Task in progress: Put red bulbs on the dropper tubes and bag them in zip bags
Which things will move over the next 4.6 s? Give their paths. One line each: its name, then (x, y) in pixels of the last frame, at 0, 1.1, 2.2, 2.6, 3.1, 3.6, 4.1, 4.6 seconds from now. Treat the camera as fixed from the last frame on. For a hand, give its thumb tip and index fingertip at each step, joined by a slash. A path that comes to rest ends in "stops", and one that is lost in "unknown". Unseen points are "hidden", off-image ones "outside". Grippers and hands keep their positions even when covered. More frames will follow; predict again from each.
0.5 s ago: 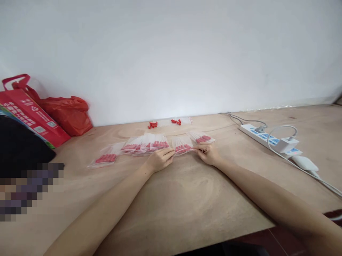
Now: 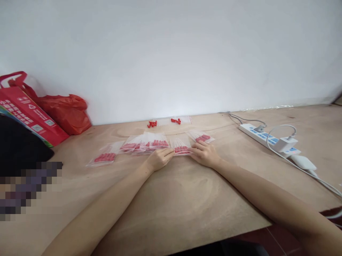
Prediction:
zip bag of red-bulb droppers: (182, 146) (180, 145) (180, 148) (180, 146) (183, 140) (185, 139) (189, 138) (189, 138)
zip bag of red-bulb droppers: (201, 137) (201, 137) (201, 137) (201, 137) (200, 138) (209, 130) (181, 146) (179, 149)
left hand: (173, 155)/(176, 154) (174, 157)/(177, 155) (173, 157)/(176, 158) (173, 155)/(175, 155) (189, 152)/(190, 144) (186, 147)/(188, 143) (175, 154)/(177, 147) (170, 159)/(175, 158)
right hand: (190, 153)/(188, 151) (179, 156)/(179, 157) (189, 154)/(193, 155) (198, 148)/(203, 149) (204, 147)/(201, 139) (216, 130)/(216, 132) (191, 151)/(189, 151) (191, 155)/(187, 156)

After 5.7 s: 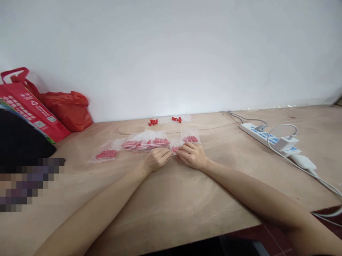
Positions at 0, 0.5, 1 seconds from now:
right hand: (180, 153)/(177, 153) (177, 154)/(176, 155) (189, 152)/(187, 152)

